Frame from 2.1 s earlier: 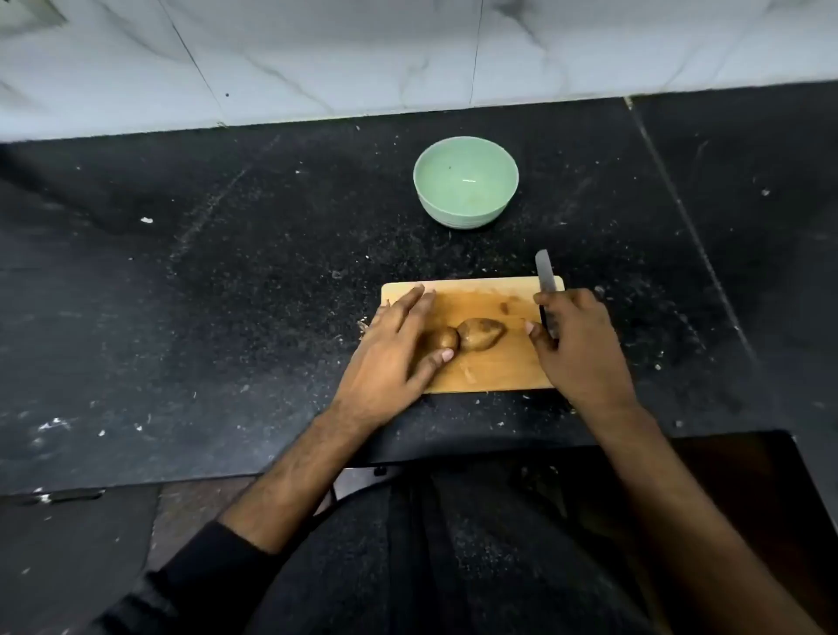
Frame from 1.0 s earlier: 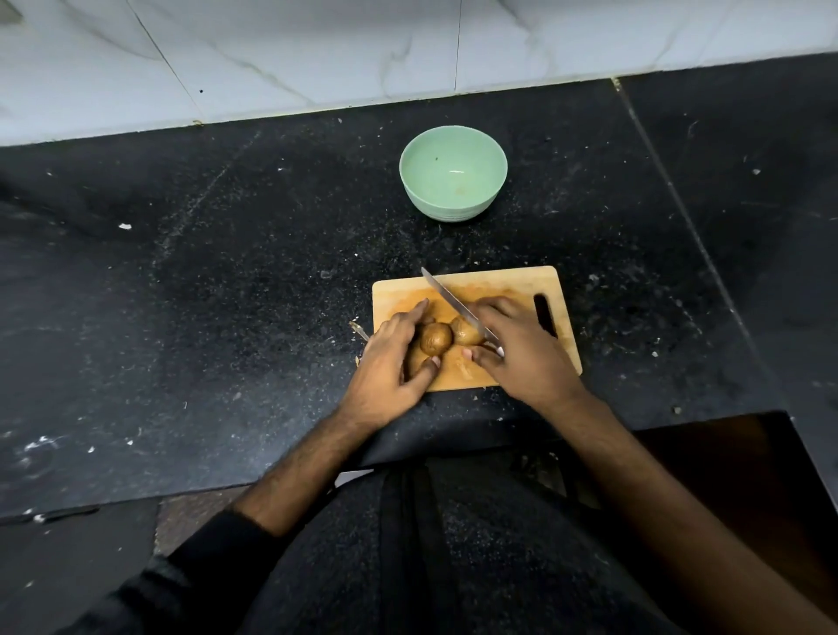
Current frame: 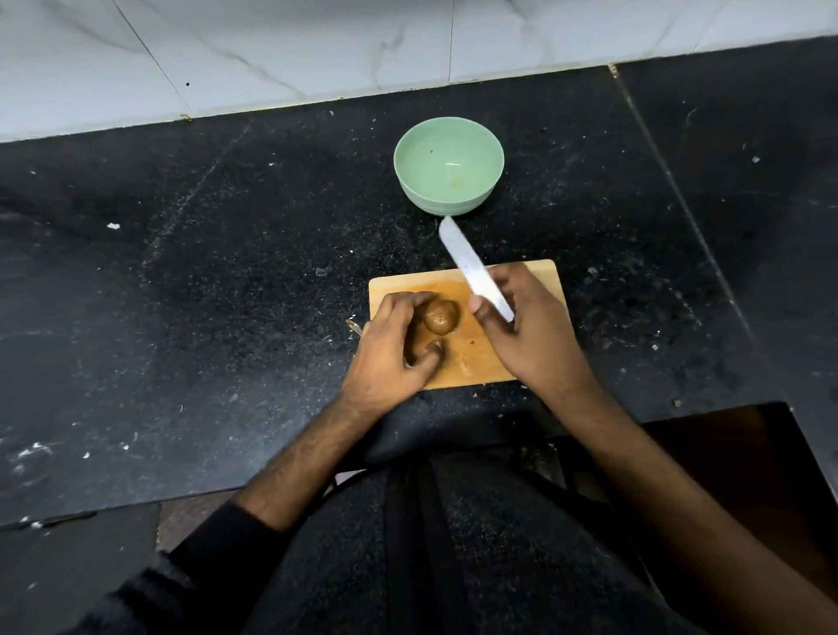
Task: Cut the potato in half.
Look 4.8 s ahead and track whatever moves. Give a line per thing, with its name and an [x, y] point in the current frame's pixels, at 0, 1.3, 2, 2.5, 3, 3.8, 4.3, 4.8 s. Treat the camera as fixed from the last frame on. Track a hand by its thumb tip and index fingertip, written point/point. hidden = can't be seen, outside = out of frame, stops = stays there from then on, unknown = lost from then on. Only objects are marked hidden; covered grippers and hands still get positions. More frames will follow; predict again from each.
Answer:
kitchen knife with black handle: [492, 293] [470, 292] [473, 325] [465, 327] [464, 347] [463, 345] [466, 354] [496, 396]
round brown potato: [441, 316] [446, 315] [444, 317] [441, 317] [440, 329] [441, 330] [442, 327] [428, 331]
left hand: [438, 346]/[430, 298] [446, 331]/[434, 302] [445, 332]/[433, 304] [443, 328]/[427, 303] [445, 335]/[432, 313] [440, 333]/[431, 314] [442, 332]/[434, 318] [437, 330]/[423, 312]
right hand: [471, 298]/[486, 276] [480, 313]/[470, 284] [474, 344]/[474, 328] [462, 340]/[472, 356] [458, 358]/[470, 375] [462, 356]/[457, 350] [465, 363]/[469, 364] [495, 399]/[506, 420]

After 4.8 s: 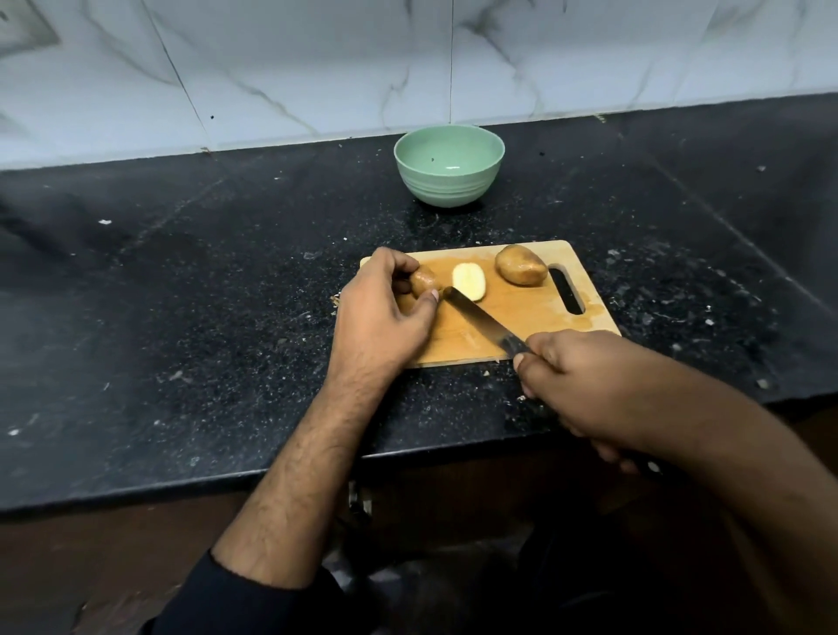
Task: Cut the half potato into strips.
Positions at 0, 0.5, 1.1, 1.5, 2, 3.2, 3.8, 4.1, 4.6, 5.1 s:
kitchen knife with black handle: [513, 344] [479, 308] [482, 313] [483, 317] [470, 328] [481, 343] [482, 329] [476, 331] [477, 340] [481, 336]
round brown potato: [424, 283] [430, 280] [419, 292] [417, 301] [422, 305] stops
left hand: [436, 289]/[419, 266] [435, 291]/[428, 265] [435, 302]/[425, 270] [430, 305]/[412, 272] [429, 305]/[419, 283] [428, 302]/[419, 285] [422, 302]/[416, 295] [419, 301]/[413, 298] stops
right hand: [512, 350]/[530, 379] [477, 314]/[489, 341] [479, 318]/[486, 343] [478, 321]/[490, 349] [469, 330]/[487, 360] [480, 352]/[480, 358] [484, 332]/[495, 354] [473, 333]/[483, 350] [479, 349]/[482, 357] [482, 339]/[489, 357]

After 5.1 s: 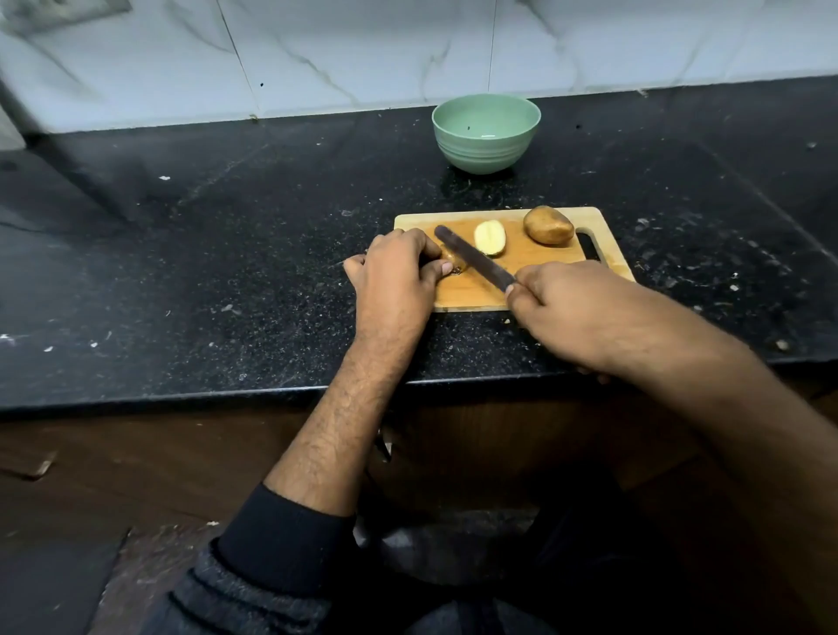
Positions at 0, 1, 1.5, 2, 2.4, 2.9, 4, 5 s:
kitchen knife with black handle: [504, 280] [535, 298] [527, 293] [518, 301] [513, 310] [510, 306] [486, 318] [467, 308]
round brown potato: [453, 259] [453, 258] [452, 260] [448, 258] [437, 264] [439, 260] [432, 276] [435, 280]
left hand: [447, 258]/[440, 254] [446, 259]/[438, 242] [461, 259]/[456, 231] [456, 259]/[443, 242] [465, 272]/[437, 249] [450, 268]/[437, 253] [431, 277]/[438, 251] [440, 268]/[438, 257]
right hand: [505, 282]/[511, 302] [537, 303]/[554, 340] [526, 295]/[538, 327] [512, 306]/[526, 339] [508, 316]/[522, 347] [505, 313]/[521, 332] [477, 331]/[503, 365] [464, 308]/[478, 342]

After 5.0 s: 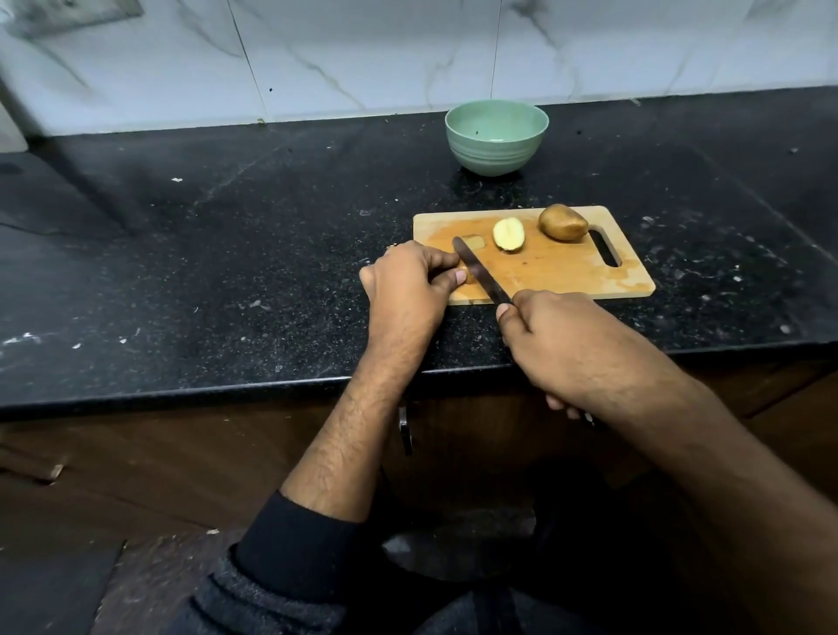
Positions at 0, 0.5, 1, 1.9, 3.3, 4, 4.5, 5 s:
kitchen knife with black handle: [500, 297] [503, 294] [501, 306] [541, 304] [518, 300] [515, 302] [504, 300] [540, 324]
left hand: [465, 262]/[462, 252] [463, 266]/[458, 257] [462, 267]/[461, 259] [464, 271]/[457, 243] [465, 270]/[458, 261] stops
right hand: [499, 297]/[509, 330] [506, 284]/[521, 317] [502, 313]/[517, 341] [536, 311]/[551, 343] [518, 307]/[532, 332] [516, 314]/[530, 338] [507, 310]/[512, 325] [543, 327]/[553, 353]

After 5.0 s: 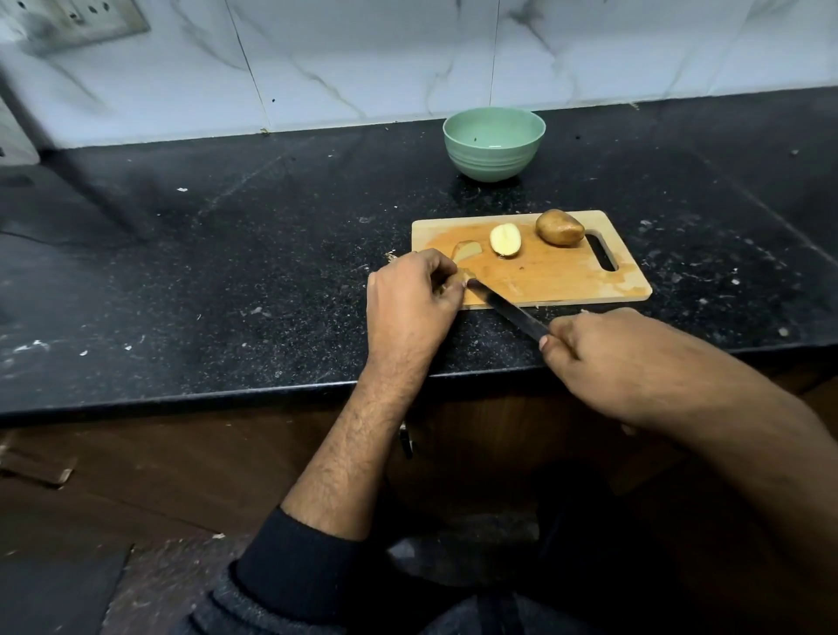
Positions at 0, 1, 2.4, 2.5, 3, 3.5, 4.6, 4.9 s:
kitchen knife with black handle: [534, 329] [492, 304] [522, 305] [517, 309] [530, 299] [517, 287] [522, 277] [525, 274]
round brown potato: [460, 279] [454, 282] [456, 277] [456, 277] [456, 277] [461, 252] [468, 248] [472, 247]
left hand: [463, 278]/[456, 269] [448, 287]/[450, 288] [427, 250]/[433, 258] [433, 249]/[437, 251] [455, 251]/[457, 229] [464, 254]/[457, 223] [474, 254]/[451, 225] [458, 242]/[453, 218]
right hand: [537, 331]/[548, 357] [493, 313]/[502, 325] [524, 315]/[535, 334] [519, 319]/[533, 337] [526, 302]/[536, 327] [511, 288]/[516, 304] [517, 279]/[530, 305] [519, 277]/[534, 304]

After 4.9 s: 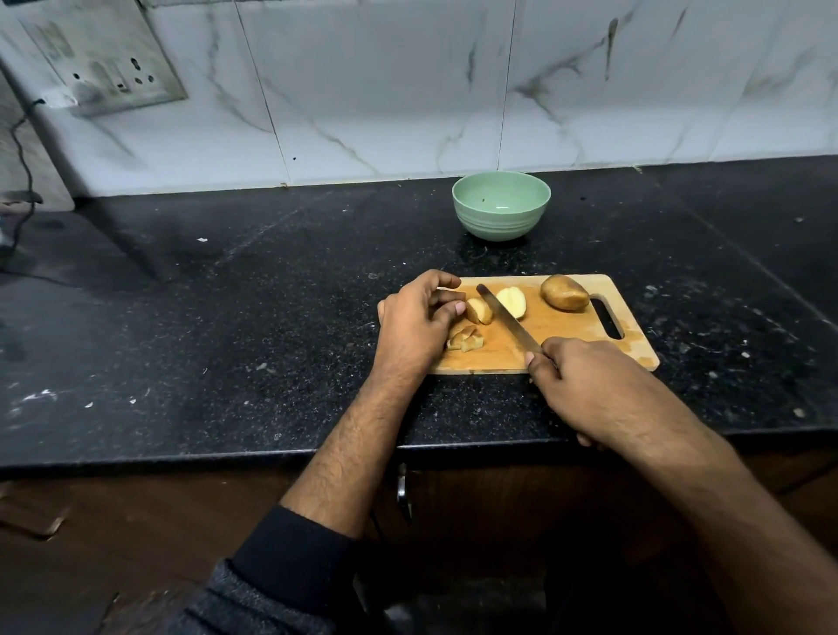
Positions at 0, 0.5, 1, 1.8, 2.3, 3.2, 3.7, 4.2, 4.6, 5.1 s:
kitchen knife with black handle: [529, 343] [525, 353] [524, 350] [518, 329] [506, 327] [518, 335] [514, 331] [508, 339] [549, 371] [549, 363]
left hand: [463, 304]/[459, 280] [477, 306]/[468, 290] [482, 314]/[470, 293] [484, 313]/[471, 298] [484, 312]/[470, 301] [481, 308]/[466, 293] [480, 311]/[472, 298] [481, 311]/[475, 298] [481, 310]/[471, 293] [466, 309]/[486, 291]
right hand: [522, 346]/[538, 373] [518, 356]/[532, 378] [516, 353]/[527, 378] [517, 332]/[542, 361] [517, 336]/[527, 361] [516, 336]/[524, 361] [514, 335]/[522, 359] [513, 344]/[528, 368] [550, 374]/[560, 401] [545, 365]/[553, 389]

